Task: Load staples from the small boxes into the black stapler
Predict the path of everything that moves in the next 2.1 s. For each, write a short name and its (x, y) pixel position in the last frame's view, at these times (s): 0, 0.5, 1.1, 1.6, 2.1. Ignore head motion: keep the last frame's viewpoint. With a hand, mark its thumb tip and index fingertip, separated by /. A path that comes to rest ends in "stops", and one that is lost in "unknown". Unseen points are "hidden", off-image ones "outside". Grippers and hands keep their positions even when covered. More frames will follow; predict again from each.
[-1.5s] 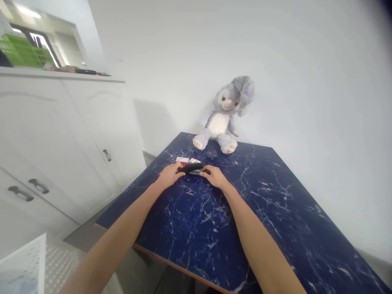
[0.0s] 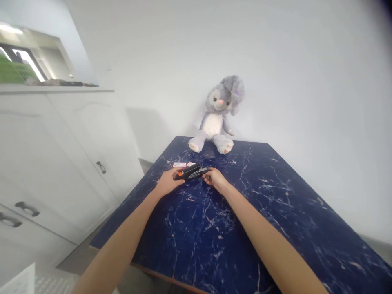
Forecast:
right hand: (206, 174)/(206, 167) (206, 176)/(208, 167) (206, 176)/(207, 167) (205, 178)/(205, 167) (201, 182)/(196, 172)

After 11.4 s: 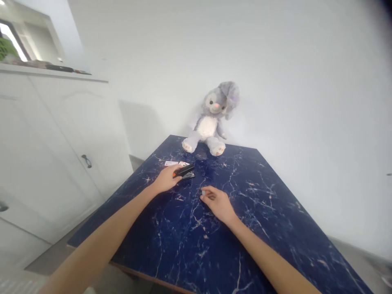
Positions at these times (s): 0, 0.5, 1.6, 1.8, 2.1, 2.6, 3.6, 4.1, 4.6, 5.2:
black stapler: (185, 171) (194, 182) (194, 186) (194, 186) (195, 186) (196, 185) (197, 187) (199, 185) (201, 185) (202, 186)
red and white staple box: (171, 163) (171, 163) (171, 167) (173, 168) (175, 173) (176, 174) (170, 175) (170, 175) (170, 175) (172, 177)
strip of staples: (203, 193) (210, 191) hidden hidden hidden hidden hidden hidden hidden (232, 204)
left hand: (181, 177)/(184, 168) (188, 176)/(190, 171) (174, 172)/(173, 162) (175, 175)/(175, 163) (177, 166)/(178, 158) (178, 175)/(181, 170) (188, 193)/(188, 181) (188, 192)/(187, 181) (188, 191)/(189, 181) (176, 181)/(174, 170)
right hand: (201, 197)/(200, 192) (212, 190)/(210, 188) (201, 164)/(200, 161) (211, 174)/(212, 171) (207, 191)/(206, 183) (206, 190)/(205, 184) (206, 191)/(208, 191) (206, 191)/(208, 191) (222, 193)/(220, 192) (236, 193)/(232, 188)

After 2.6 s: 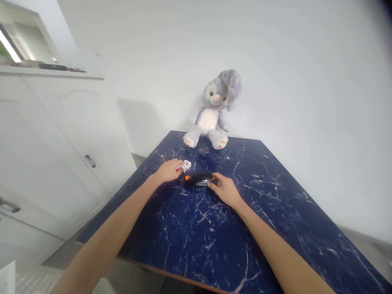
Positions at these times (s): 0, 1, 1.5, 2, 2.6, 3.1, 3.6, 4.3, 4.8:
red and white staple box: (179, 169) (173, 170) (173, 170) (173, 170) (176, 172) (183, 179) (192, 189) (207, 208) (207, 208)
strip of staples: hidden hidden hidden hidden (237, 196) (232, 187) (222, 183) (217, 183) (217, 183)
left hand: (181, 170)/(184, 165) (193, 187)/(192, 176) (193, 186)/(191, 175) (192, 185)/(193, 175) (179, 176)/(177, 165) (188, 188)/(188, 174) (198, 198)/(196, 188) (193, 181)/(195, 173) (192, 182)/(194, 173)
right hand: (210, 183)/(209, 178) (210, 184)/(212, 185) (210, 184)/(212, 185) (226, 186)/(224, 184) (241, 185)/(237, 180) (232, 189)/(234, 189) (222, 185)/(221, 184) stops

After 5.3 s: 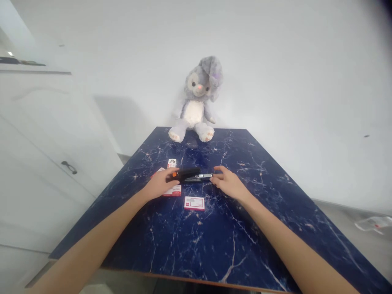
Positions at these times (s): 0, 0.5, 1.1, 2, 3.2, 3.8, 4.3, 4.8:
black stapler: (185, 175) (186, 177) (189, 177) (191, 176) (190, 179) (191, 178) (198, 179) (198, 180)
red and white staple box: (194, 203) (194, 203) (195, 201) (183, 189) (187, 187) stops
red and white staple box: (174, 191) (174, 191) (176, 199) (183, 195) stops
red and white staple box: (158, 171) (158, 171) (158, 171) (158, 171) (165, 200) (170, 196) stops
small white patterned box: (172, 163) (172, 163) (172, 163) (172, 163) (172, 163) (172, 164) (192, 201) (174, 175)
left hand: (178, 181)/(179, 169) (181, 184)/(183, 172) (169, 205)/(169, 197) (176, 196)/(177, 187) (169, 213)/(168, 199) (175, 169)/(175, 159) (198, 209)/(191, 200) (180, 173)/(172, 177)
right hand: (212, 178)/(212, 169) (205, 188)/(202, 165) (203, 207)/(202, 199) (199, 194)/(203, 165) (194, 194)/(199, 166) (189, 195)/(201, 165) (202, 195)/(198, 177) (200, 197)/(198, 174)

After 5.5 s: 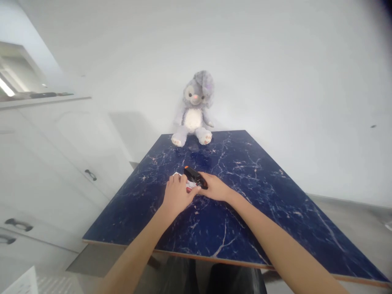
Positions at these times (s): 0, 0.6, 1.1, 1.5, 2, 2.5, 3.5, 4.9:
black stapler: (195, 177) (195, 178) (195, 177) (196, 178) (197, 177) (264, 161) stops
red and white staple box: (191, 185) (191, 183) (189, 182) (190, 182) (190, 180) (256, 162) stops
red and white staple box: (176, 189) (182, 188) (186, 188) (186, 187) (188, 185) (255, 168) stops
small white patterned box: (177, 175) (177, 175) (181, 173) (181, 172) (187, 171) (250, 157) stops
left hand: (194, 188)/(185, 185) (192, 188)/(186, 183) (179, 174)/(182, 171) (193, 194)/(185, 173) (194, 191)/(189, 168) (260, 173)/(255, 159) (190, 173)/(190, 166) (190, 173)/(189, 169)
right hand: (197, 192)/(194, 178) (200, 191)/(193, 177) (193, 189)/(192, 175) (197, 193)/(191, 176) (202, 186)/(197, 176) (266, 171)/(266, 162) (205, 175)/(203, 171) (207, 176)/(205, 167)

